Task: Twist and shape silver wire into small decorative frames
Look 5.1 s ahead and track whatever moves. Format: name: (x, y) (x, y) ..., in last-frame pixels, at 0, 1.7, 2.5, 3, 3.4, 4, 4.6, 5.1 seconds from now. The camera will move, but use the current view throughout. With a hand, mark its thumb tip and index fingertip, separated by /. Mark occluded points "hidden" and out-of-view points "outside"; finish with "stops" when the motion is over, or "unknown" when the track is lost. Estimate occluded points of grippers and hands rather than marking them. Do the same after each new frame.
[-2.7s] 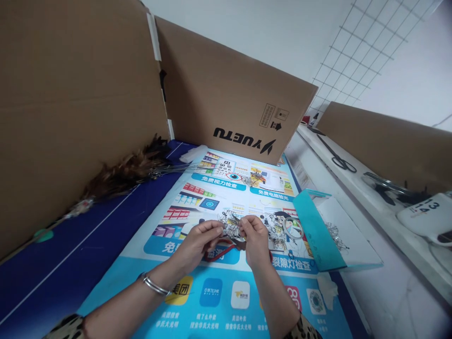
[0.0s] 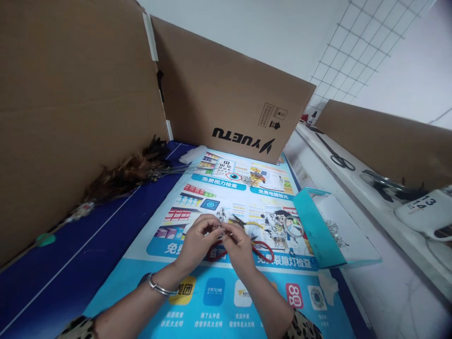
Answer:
silver wire ornament with beads: (222, 218) hidden (215, 216) (217, 215) (217, 217) (219, 216) (229, 228) (228, 229)
short wire piece with dark bead: hidden hidden hidden (268, 231) (267, 225) (267, 217) hidden hidden
right hand: (227, 235)/(222, 225) (280, 231)/(277, 230) (283, 225)/(282, 223) (272, 233)/(271, 232) (273, 227)/(269, 227) (273, 222)/(269, 219) (233, 231)/(230, 228) (233, 235)/(230, 233)

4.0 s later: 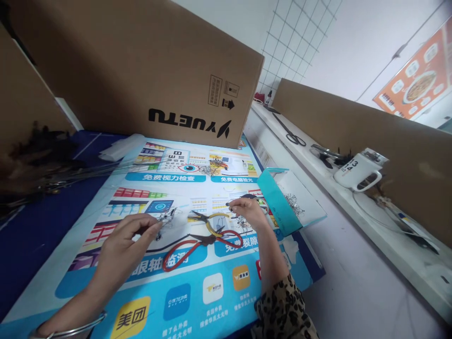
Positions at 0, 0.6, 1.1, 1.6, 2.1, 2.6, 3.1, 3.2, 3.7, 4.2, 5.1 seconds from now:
silver wire ornament with beads: (166, 218) (179, 229) (177, 230) (176, 232) (177, 230) (181, 232) (179, 232) (179, 232) (179, 233) (179, 245) (182, 244)
left hand: (160, 226)/(158, 228) (168, 232)/(170, 236) (173, 235)/(174, 239) (165, 236)/(166, 241) (169, 238)/(172, 242) (172, 240)/(174, 245) (169, 241)/(172, 244) (169, 240)/(172, 244) (171, 241)/(174, 245) (175, 240)/(179, 241) (179, 241)/(180, 237)
right hand: (234, 207)/(230, 205) (184, 231)/(182, 227) (185, 235)/(181, 234) (189, 235)/(183, 234) (183, 240)/(181, 231) (187, 240)/(180, 238) (190, 235)/(189, 238) (189, 236)/(187, 237) (185, 243)/(178, 237) (189, 240)/(182, 241) (192, 238)/(186, 239)

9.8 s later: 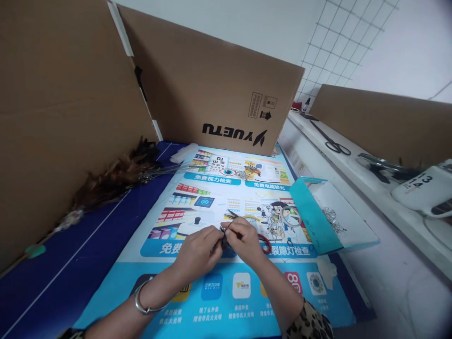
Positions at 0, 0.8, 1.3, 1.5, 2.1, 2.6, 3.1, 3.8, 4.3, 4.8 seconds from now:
silver wire ornament with beads: (224, 238) (223, 244) (230, 248) (229, 254) (230, 253) (226, 265) (219, 251) (215, 258) (222, 247) (219, 256)
left hand: (218, 242)/(221, 243) (218, 241)/(220, 246) (224, 241)/(231, 228) (224, 244)/(226, 241) (218, 241)/(230, 235) (218, 251)/(224, 258) (215, 238)/(217, 243) (223, 247)/(222, 243) (221, 238)/(224, 234) (222, 240)/(218, 244)
right hand: (230, 230)/(222, 235) (227, 244)/(228, 245) (228, 241)/(229, 242) (225, 244)/(227, 245) (223, 243)/(227, 242) (222, 257)/(223, 255) (223, 241)/(224, 241) (222, 237)/(222, 238) (232, 228)/(234, 230) (223, 235)/(225, 237)

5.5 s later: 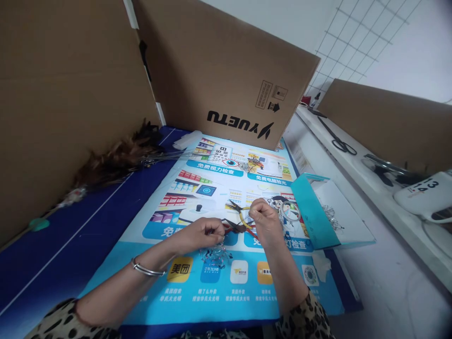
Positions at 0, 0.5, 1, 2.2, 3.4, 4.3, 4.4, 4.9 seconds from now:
silver wire ornament with beads: (216, 255) (216, 246) (217, 248) (210, 247) (209, 241) (214, 240) (216, 239) (222, 232)
left hand: (223, 237)/(218, 241) (222, 229)/(217, 234) (223, 235)/(219, 235) (220, 235)/(214, 232) (219, 227)/(219, 230) (222, 226)/(219, 232) (223, 225)/(222, 232) (221, 223)/(222, 229)
right hand: (251, 212)/(254, 215) (229, 227)/(230, 230) (232, 223)/(231, 224) (235, 220)/(234, 222) (257, 208)/(256, 212) (234, 222)/(235, 225) (230, 224)/(231, 227) (236, 216)/(234, 219)

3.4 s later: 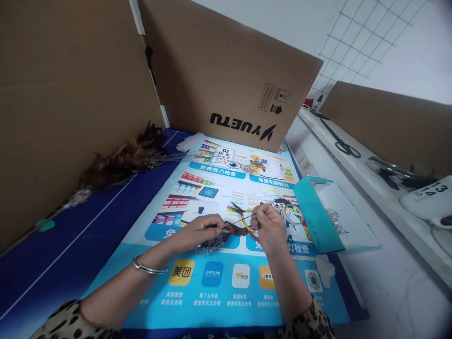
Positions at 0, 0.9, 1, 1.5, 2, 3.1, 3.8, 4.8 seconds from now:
silver wire ornament with beads: (211, 244) (216, 244) (218, 243) (224, 235) (224, 226) (218, 213) (213, 212) (225, 212)
left hand: (221, 230)/(221, 234) (224, 229)/(221, 236) (225, 229)/(224, 235) (223, 226)/(224, 232) (230, 237)/(230, 249) (219, 216)/(218, 226) (217, 213)/(216, 221) (222, 217)/(224, 220)
right hand: (259, 211)/(259, 215) (236, 225)/(237, 228) (232, 227)/(233, 230) (238, 219)/(236, 222) (237, 223)/(235, 223) (218, 236)/(216, 239) (211, 249)/(207, 249) (225, 228)/(225, 229)

